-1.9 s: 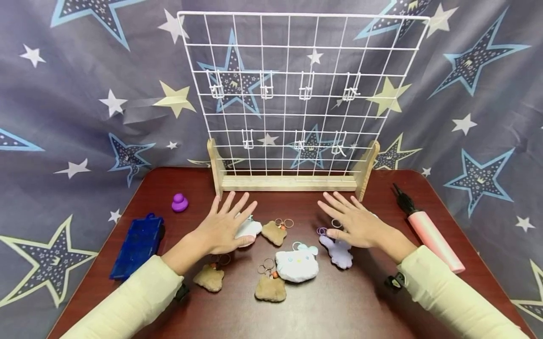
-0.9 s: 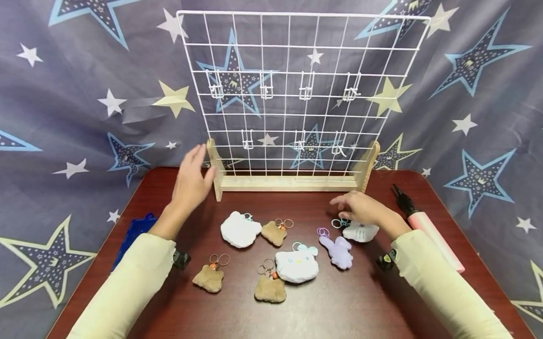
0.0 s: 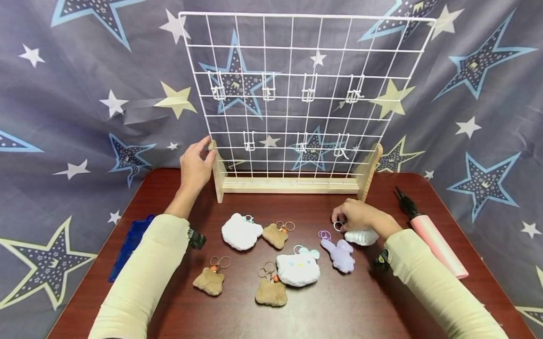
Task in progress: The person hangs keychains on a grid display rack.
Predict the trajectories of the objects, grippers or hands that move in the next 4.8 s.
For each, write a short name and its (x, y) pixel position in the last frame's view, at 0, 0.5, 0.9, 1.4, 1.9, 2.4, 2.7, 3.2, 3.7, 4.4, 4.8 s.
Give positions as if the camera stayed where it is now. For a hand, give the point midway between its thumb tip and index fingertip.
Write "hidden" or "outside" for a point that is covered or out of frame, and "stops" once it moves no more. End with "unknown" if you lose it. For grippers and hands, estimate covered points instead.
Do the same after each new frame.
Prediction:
white cat plush keychain: (361, 236) (362, 237) (364, 237) (361, 231) (343, 206) (355, 185) (365, 175) (361, 143) (349, 132) stops
right hand: (332, 228) (333, 227) (334, 224) (338, 209) (353, 189) (365, 162) (367, 142) (368, 110) (360, 101) (364, 112) (368, 135)

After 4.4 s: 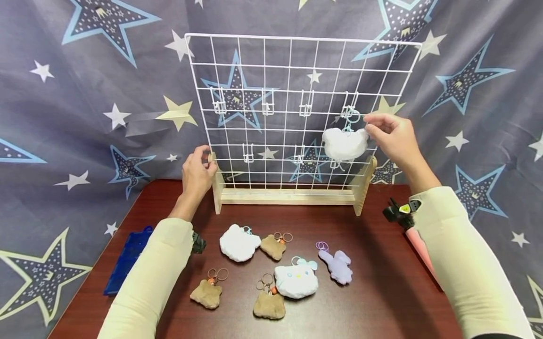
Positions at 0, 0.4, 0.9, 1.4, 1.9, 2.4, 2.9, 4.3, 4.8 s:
purple bunny plush keychain: (339, 266) (339, 266) (339, 266) (339, 266) (339, 266) (339, 266) (338, 265) (327, 246) (323, 225)
right hand: (358, 125) (362, 147) (348, 180) (330, 207) (319, 234) (318, 244) (321, 244) (323, 225) (321, 207)

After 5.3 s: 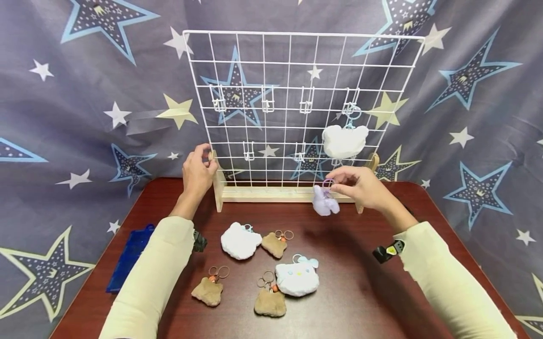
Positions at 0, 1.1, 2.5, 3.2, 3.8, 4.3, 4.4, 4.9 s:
purple bunny plush keychain: (325, 201) (310, 155) (301, 131) stops
right hand: (323, 183) (310, 128) (307, 124) (294, 169) (291, 199) (288, 216) (287, 220) (284, 232)

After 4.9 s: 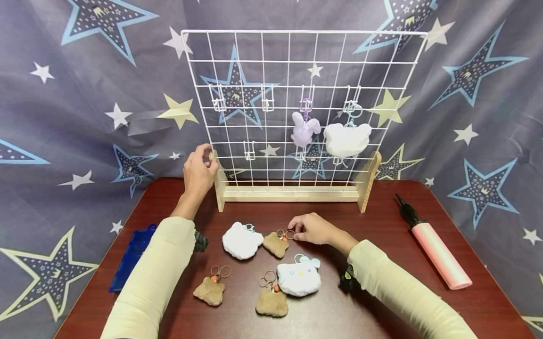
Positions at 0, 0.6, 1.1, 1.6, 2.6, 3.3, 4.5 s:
brown plush keychain: (276, 244) (276, 245) (276, 244) (276, 245) (281, 228) (280, 197) (267, 143)
right hand: (286, 232) (284, 234) (285, 234) (283, 229) (278, 208) (274, 175) (265, 116)

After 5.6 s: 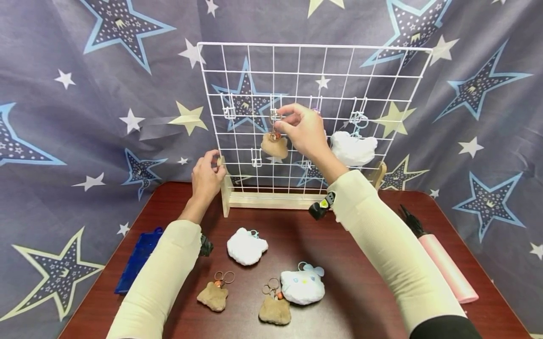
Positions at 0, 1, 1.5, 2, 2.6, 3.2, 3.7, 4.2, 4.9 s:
right hand: (272, 119) (288, 148) (293, 170) (295, 198) (298, 233) (297, 255) (299, 261) stops

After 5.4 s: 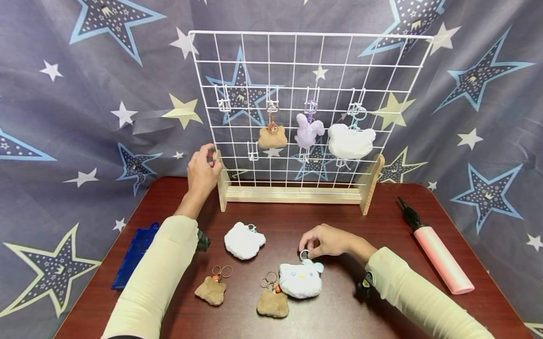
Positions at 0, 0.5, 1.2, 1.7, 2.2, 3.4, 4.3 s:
white cat plush keychain: (300, 280) (301, 269) (297, 249) (295, 233) (284, 218) (252, 179) (224, 150)
right hand: (299, 254) (300, 240) (293, 224) (289, 206) (278, 192) (246, 147) (218, 114)

